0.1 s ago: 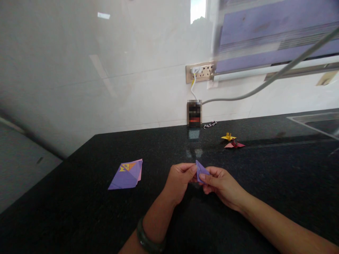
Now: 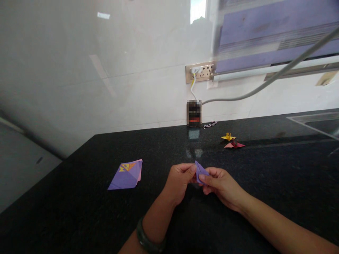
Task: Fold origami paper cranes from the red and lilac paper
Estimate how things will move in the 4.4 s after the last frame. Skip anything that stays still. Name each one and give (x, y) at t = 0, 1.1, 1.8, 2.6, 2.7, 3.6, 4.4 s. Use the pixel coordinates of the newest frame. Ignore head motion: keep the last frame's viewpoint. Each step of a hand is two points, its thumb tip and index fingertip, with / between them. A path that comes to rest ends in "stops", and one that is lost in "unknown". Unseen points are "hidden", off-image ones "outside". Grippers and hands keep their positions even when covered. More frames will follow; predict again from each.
small folded lilac origami paper: (201, 172) (201, 175) (201, 175) (203, 170) (203, 170) (202, 179) (203, 167)
left hand: (197, 166)/(205, 171) (196, 168)/(200, 172) (200, 169)/(202, 177) (198, 171)/(199, 181) (199, 170)/(201, 179) (198, 167)/(198, 170) (202, 169)/(203, 169)
right hand: (200, 177)/(200, 180) (199, 179)/(200, 184) (199, 179)/(201, 184) (201, 173)/(202, 179) (202, 172)/(203, 178) (202, 177)/(205, 182) (204, 172)/(207, 177)

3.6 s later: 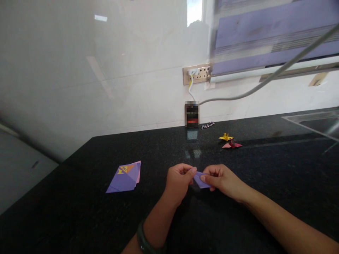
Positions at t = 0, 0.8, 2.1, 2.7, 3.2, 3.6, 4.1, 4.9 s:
small folded lilac origami paper: (201, 180) (201, 168) (205, 181) (202, 174) (201, 176) (202, 177) (203, 180) (200, 172)
left hand: (197, 168)/(196, 171) (201, 170)/(201, 170) (202, 175)/(197, 174) (201, 172)/(202, 172) (199, 174)/(202, 175) (198, 169)/(202, 173) (200, 173)/(201, 179) (202, 171)/(202, 173)
right hand: (201, 177)/(204, 183) (202, 172)/(206, 178) (205, 174)/(204, 173) (207, 172)/(201, 165) (204, 172)/(202, 177) (206, 173)/(205, 179) (202, 177)/(204, 186) (204, 171)/(203, 179)

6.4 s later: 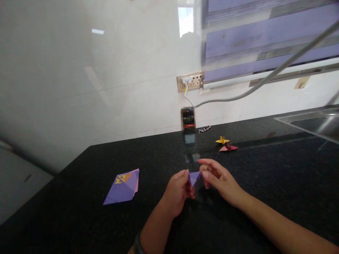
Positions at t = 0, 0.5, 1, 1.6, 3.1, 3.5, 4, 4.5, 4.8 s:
small folded lilac origami paper: (194, 178) (198, 180) (197, 177) (199, 179) (201, 187) (201, 185) (201, 187) (200, 182) (200, 185)
left hand: (189, 170)/(193, 181) (201, 181)/(206, 192) (195, 175)/(195, 174) (198, 176)/(197, 177) (198, 181)/(195, 180) (197, 180)/(196, 179) (197, 180)/(195, 180) (193, 173)/(199, 180) (196, 174)/(199, 182)
right hand: (203, 173)/(198, 164) (202, 181)/(203, 181) (199, 178)/(201, 178) (199, 177)/(199, 179) (200, 180)/(200, 181) (200, 179)/(200, 179) (200, 179)/(200, 179) (201, 176)/(202, 177) (200, 178)/(199, 178)

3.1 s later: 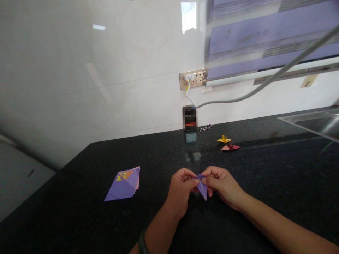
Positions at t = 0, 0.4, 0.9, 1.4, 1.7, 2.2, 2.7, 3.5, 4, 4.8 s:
small folded lilac origami paper: (202, 186) (202, 184) (202, 185) (202, 181) (201, 184) (199, 180) (200, 182) stops
left hand: (200, 180)/(196, 178) (199, 179)/(197, 178) (199, 179)/(196, 178) (195, 172)/(200, 179) (198, 173)/(200, 181) (197, 175)/(198, 177) stops
right hand: (201, 179)/(202, 180) (202, 178)/(202, 178) (202, 178)/(201, 178) (203, 175)/(203, 176) (201, 177)/(201, 177) (199, 176)/(198, 178) (201, 178)/(200, 179) (200, 182)/(202, 183) (202, 178)/(205, 183) (201, 179)/(201, 188)

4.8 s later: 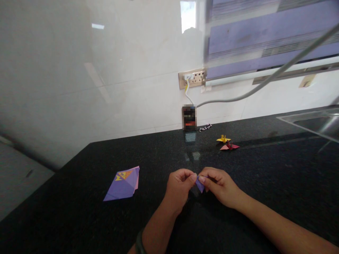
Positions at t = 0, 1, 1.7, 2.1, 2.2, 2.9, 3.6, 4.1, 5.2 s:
small folded lilac origami paper: (200, 183) (200, 182) (201, 182) (199, 181) (199, 181) (201, 181) (202, 182) (198, 180) (202, 174)
left hand: (196, 175)/(197, 179) (196, 175)/(198, 179) (198, 176)/(199, 179) (195, 174)/(196, 178) (196, 174)/(197, 178) (196, 175)/(198, 179) (197, 175)/(199, 179) (194, 173)/(196, 178) (202, 181)/(204, 188)
right hand: (200, 178)/(200, 187) (199, 179)/(199, 184) (201, 175)/(201, 183) (201, 174)/(202, 183) (201, 175)/(201, 182) (201, 175)/(201, 184) (198, 180)/(201, 185) (200, 175)/(199, 182) (201, 174)/(200, 176)

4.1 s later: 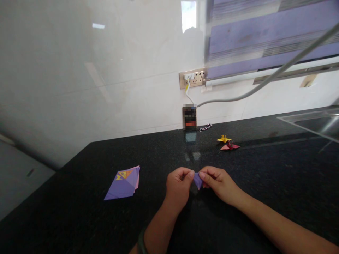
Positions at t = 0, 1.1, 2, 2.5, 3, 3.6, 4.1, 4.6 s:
small folded lilac origami paper: (198, 180) (202, 174) (202, 178) (202, 176) (203, 169) (200, 168) (194, 174) (193, 175)
left hand: (194, 172)/(196, 177) (202, 180)/(204, 188) (201, 178)/(204, 190) (199, 176)/(203, 186) (196, 176)/(200, 185) (195, 175)/(199, 182) (202, 179)/(202, 184) (197, 177)/(198, 188)
right hand: (200, 175)/(199, 182) (201, 174)/(200, 176) (203, 174)/(203, 183) (203, 174)/(202, 181) (201, 176)/(200, 177) (204, 169)/(206, 174) (203, 176)/(201, 185) (203, 179)/(201, 187)

